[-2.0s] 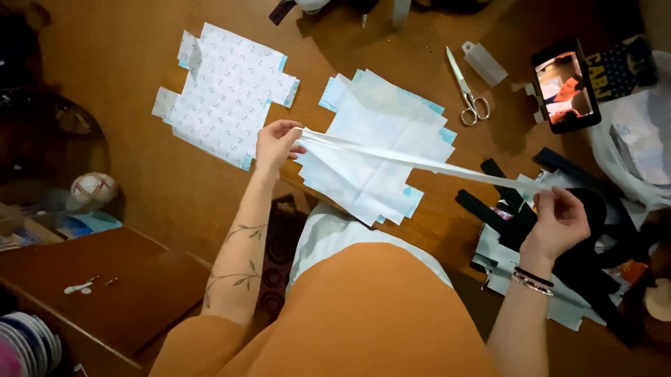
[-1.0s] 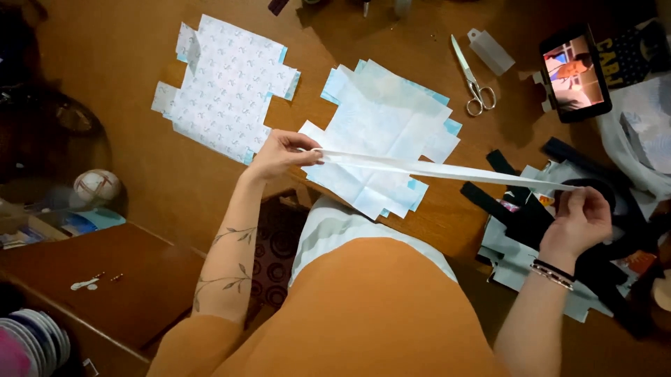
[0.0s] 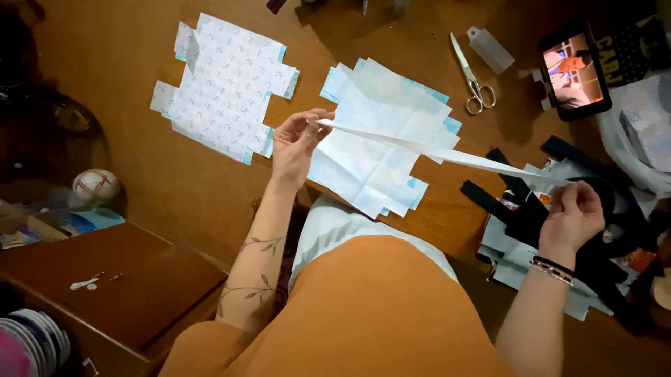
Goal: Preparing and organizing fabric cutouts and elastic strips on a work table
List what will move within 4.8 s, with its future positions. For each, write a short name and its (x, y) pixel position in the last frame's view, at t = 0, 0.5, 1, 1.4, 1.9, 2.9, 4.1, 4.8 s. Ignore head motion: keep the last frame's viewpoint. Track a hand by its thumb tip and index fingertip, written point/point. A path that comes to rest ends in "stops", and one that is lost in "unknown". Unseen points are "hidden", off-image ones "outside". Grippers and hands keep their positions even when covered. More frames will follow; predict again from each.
white elastic strip: (440, 153) (430, 148) (397, 160) (392, 159) (406, 157) (426, 158) (424, 178) (434, 176)
white elastic strip: hidden hidden hidden (419, 156) (432, 152) (447, 154) (450, 156) (438, 158)
metal scissors: (472, 81) (472, 81) (472, 81) (472, 78) (477, 86) (469, 216) (444, 207) (488, 165)
left hand: (315, 123)/(317, 121) (312, 109)/(314, 101) (313, 115)/(311, 100) (392, 149)/(383, 110) (408, 156)/(399, 118) (423, 167)/(402, 134) (422, 189)/(410, 144) (432, 183)/(415, 164)
right hand: (569, 186)/(577, 185) (553, 187)/(559, 185) (499, 173)/(500, 172) (476, 105)/(477, 105) (480, 109)/(488, 105) (497, 269)/(461, 261) (455, 259)/(445, 257) (464, 184)/(484, 207)

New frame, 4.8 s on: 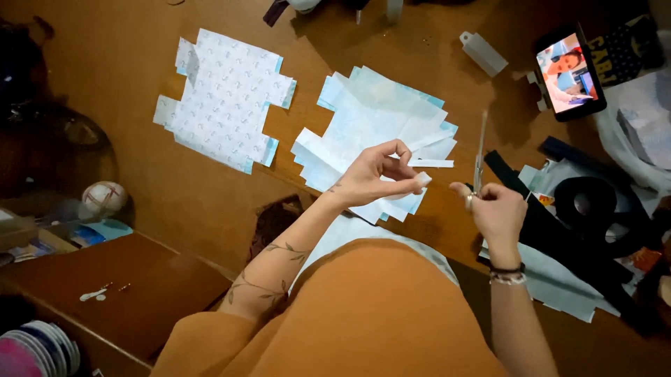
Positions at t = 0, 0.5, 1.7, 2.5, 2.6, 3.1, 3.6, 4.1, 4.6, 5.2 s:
white elastic strip: (421, 180) (396, 154) (368, 125) (315, 137) (314, 128) (292, 140) (313, 146) (320, 143) (345, 130) (384, 127)
white elastic strip: (421, 163) (340, 147) stops
metal scissors: (478, 168) (475, 162) (468, 158) stops
left hand: (420, 187)/(403, 169) (394, 165)/(394, 146) (328, 126)/(350, 149) (277, 40)/(300, 45) (270, 33)/(292, 39) (319, 107)/(316, 94) (319, 137)/(328, 126) (320, 138)/(329, 129) (320, 139)/(323, 126) (330, 117)/(332, 114)
right hand: (457, 186)/(477, 209) (472, 181)/(476, 182) (351, 112)/(359, 107) (370, 218)/(370, 217) (381, 219)/(379, 219) (334, 154)/(336, 153) (326, 118)/(338, 116) (325, 122)/(347, 112) (361, 123)/(378, 113) (433, 140)/(441, 142)

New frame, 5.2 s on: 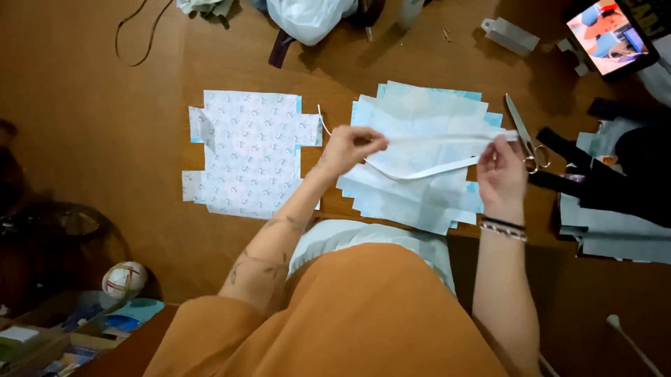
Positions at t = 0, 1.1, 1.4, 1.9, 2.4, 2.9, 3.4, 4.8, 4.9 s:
white elastic strip: (446, 139) (434, 107) (450, 110) (449, 118) (451, 118) (438, 119) (422, 158) (391, 167) (391, 168)
left hand: (387, 145)/(386, 141) (386, 91)/(386, 92) (388, 106)/(387, 98) (387, 116)/(385, 102) (379, 132)/(378, 124) (399, 129)/(398, 126) (431, 149)/(436, 153) (383, 104)/(387, 107) (383, 108)/(384, 111)
right hand: (499, 137)/(507, 137) (476, 110)/(485, 123) (500, 110)/(502, 125) (507, 118)/(508, 127) (501, 110)/(520, 115) (468, 112)/(497, 118) (414, 190)/(411, 195) (410, 227)/(403, 232) (409, 227)/(403, 231)

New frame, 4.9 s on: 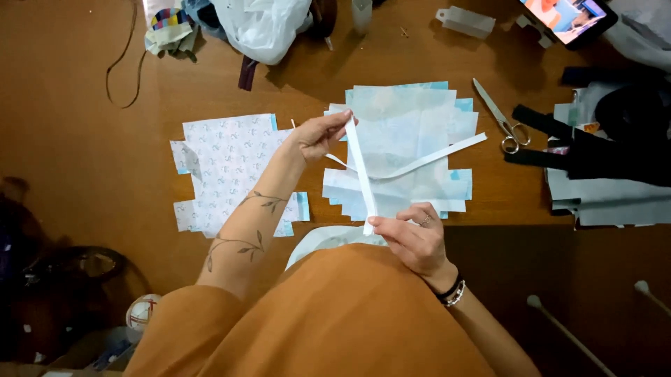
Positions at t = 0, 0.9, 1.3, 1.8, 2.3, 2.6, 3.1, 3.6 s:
white elastic strip: (361, 171) (365, 167) (365, 164) (375, 156) (423, 146) (463, 147) (511, 154) (512, 163)
left hand: (348, 113)/(350, 115) (353, 102)/(354, 103) (356, 98)/(355, 99) (371, 94)/(371, 91) (431, 136)/(426, 129) (462, 151)/(462, 146) (522, 157)/(529, 159) (523, 166)/(525, 165)
right hand: (381, 227)/(376, 231) (380, 226)/(374, 229) (380, 227)/(373, 229) (386, 218)/(379, 218) (515, 131)/(519, 124) (475, 164)/(489, 139) (492, 174)/(508, 155) (497, 182)/(510, 171)

